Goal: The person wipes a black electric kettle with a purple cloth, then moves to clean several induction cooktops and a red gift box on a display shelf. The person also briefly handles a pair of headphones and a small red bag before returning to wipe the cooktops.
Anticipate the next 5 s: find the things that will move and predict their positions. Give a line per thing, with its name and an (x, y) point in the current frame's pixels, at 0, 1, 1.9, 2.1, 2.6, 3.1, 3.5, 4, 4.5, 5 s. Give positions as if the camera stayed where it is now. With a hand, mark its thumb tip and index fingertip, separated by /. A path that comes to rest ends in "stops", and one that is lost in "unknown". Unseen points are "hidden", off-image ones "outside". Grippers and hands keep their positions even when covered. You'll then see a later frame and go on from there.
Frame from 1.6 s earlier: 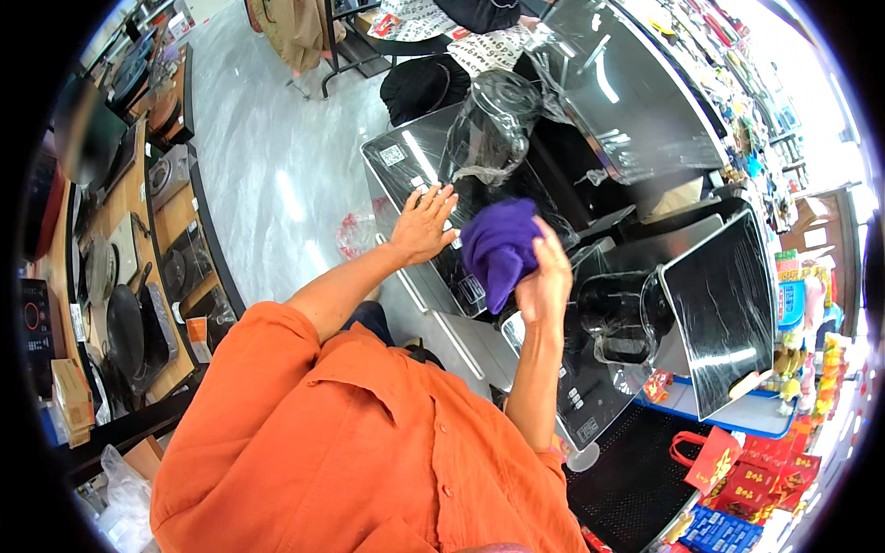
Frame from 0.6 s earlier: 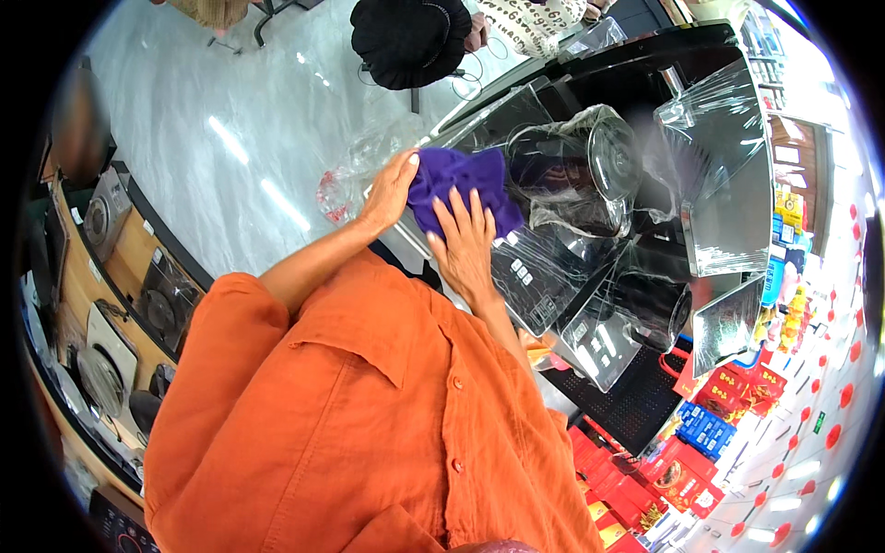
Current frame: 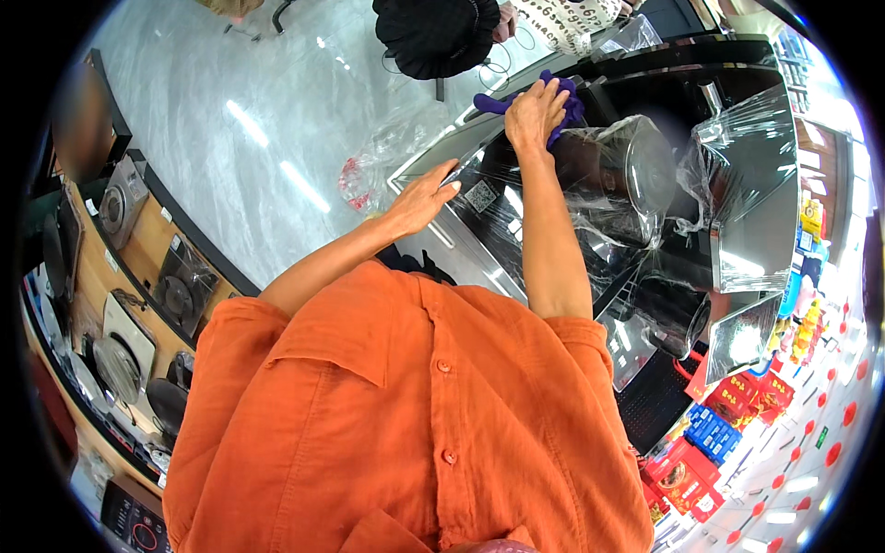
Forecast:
purple cloth: (550, 105) (486, 186) (484, 201) (482, 200) (685, 82) (745, 141) (752, 145) (735, 248) (758, 241) (731, 156)
left hand: (458, 185)/(453, 162) (443, 174)/(448, 154) (431, 151)/(438, 135) (481, 198)/(488, 163) (663, 57)/(680, 56) (747, 141)/(782, 136) (747, 148)/(782, 133) (725, 229)/(764, 246) (773, 242)/(795, 254) (728, 128)/(767, 151)
right hand: (523, 95)/(542, 82) (471, 214)/(484, 185) (520, 207)/(512, 188) (456, 237)/(475, 196) (560, 280)/(572, 266) (551, 279)/(560, 266) stops

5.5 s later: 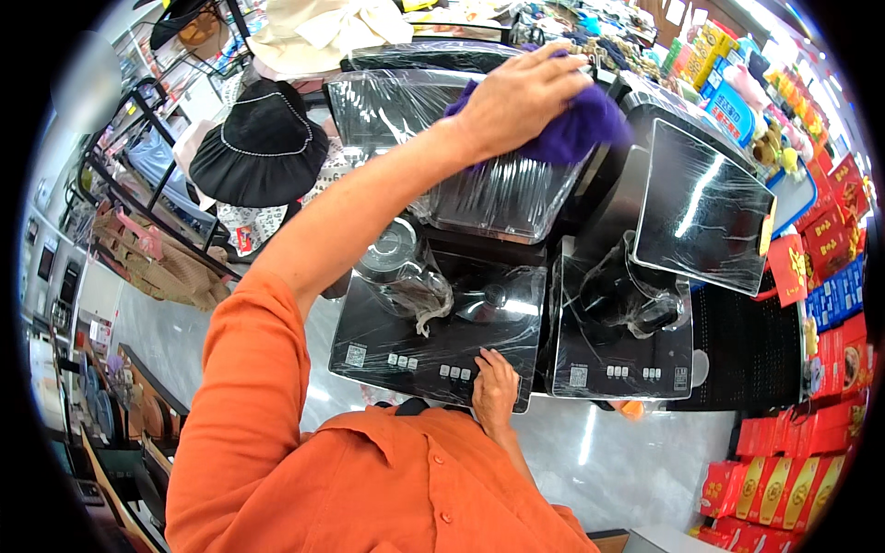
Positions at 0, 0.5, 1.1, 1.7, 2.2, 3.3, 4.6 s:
purple cloth: (564, 124) (559, 139) (409, 95) (471, 183) (333, 246) (380, 201) (377, 228)
left hand: (569, 99)/(589, 79) (575, 101)/(574, 99) (399, 88)/(400, 56) (457, 213)/(492, 203) (308, 240)/(324, 223) (394, 206)/(381, 171) (381, 206)/(410, 198)
right hand: (484, 375)/(480, 360) (487, 374)/(482, 359) (486, 372)/(482, 358) (490, 375)/(483, 359) (496, 374)/(489, 358) (516, 379)/(515, 359) (504, 370)/(505, 356)

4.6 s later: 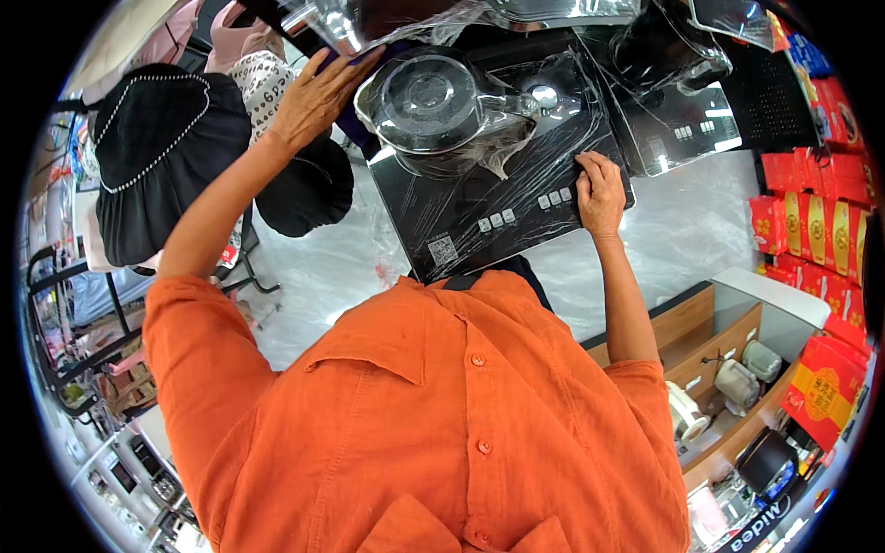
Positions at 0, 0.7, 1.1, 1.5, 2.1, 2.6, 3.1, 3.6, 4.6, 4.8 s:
purple cloth: (357, 111) (355, 129) (412, 207) (398, 163) (430, 242) (436, 283) (601, 131) (486, 52) (558, 13) (474, 33)
left hand: (343, 85)/(375, 53) (367, 153)/(381, 121) (411, 248)/(430, 222) (396, 183)/(389, 153) (425, 274)/(436, 250) (422, 299)/(409, 266) (458, 240)/(427, 215) (438, 230)/(402, 212) (431, 236)/(398, 218) unknown
right hand: (586, 173)/(581, 158) (589, 172)/(581, 156) (596, 173)/(588, 156) (599, 172)/(590, 155) (590, 170)/(582, 154) (560, 197)/(545, 179) (595, 141)/(579, 118) (432, 87)/(412, 80) (567, 21)/outside (486, 25)/(472, 9)

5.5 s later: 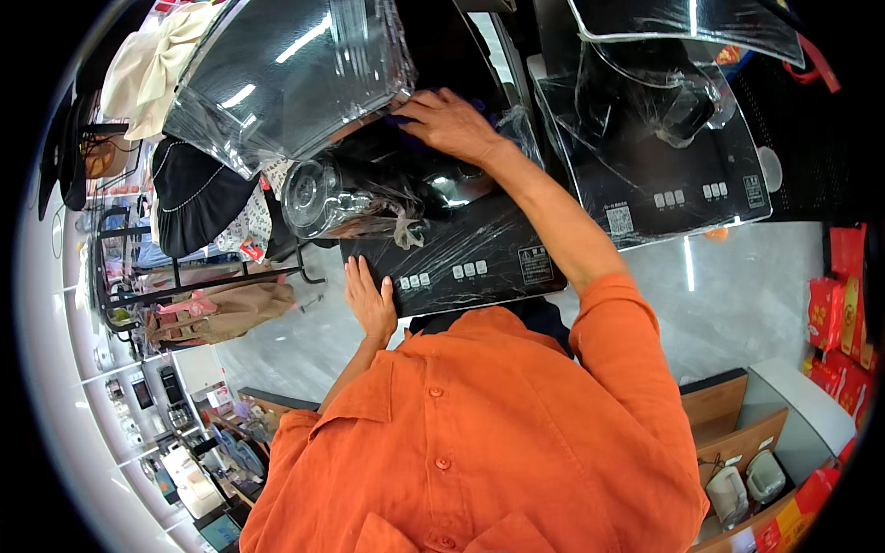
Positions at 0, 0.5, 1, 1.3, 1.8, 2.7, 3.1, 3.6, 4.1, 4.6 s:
purple cloth: (436, 116) (443, 51) (471, 82) (466, 129) (529, 179) (368, 198) (381, 200) (399, 243) (408, 175) (440, 265)
right hand: (423, 133)/(407, 125) (443, 60)/(433, 47) (489, 85)/(465, 61) (489, 119)/(461, 109) (523, 168)/(514, 141) (359, 189)/(354, 182) (381, 197)/(373, 191) (392, 234)/(389, 233) (405, 174)/(408, 165) (437, 252)/(439, 261)

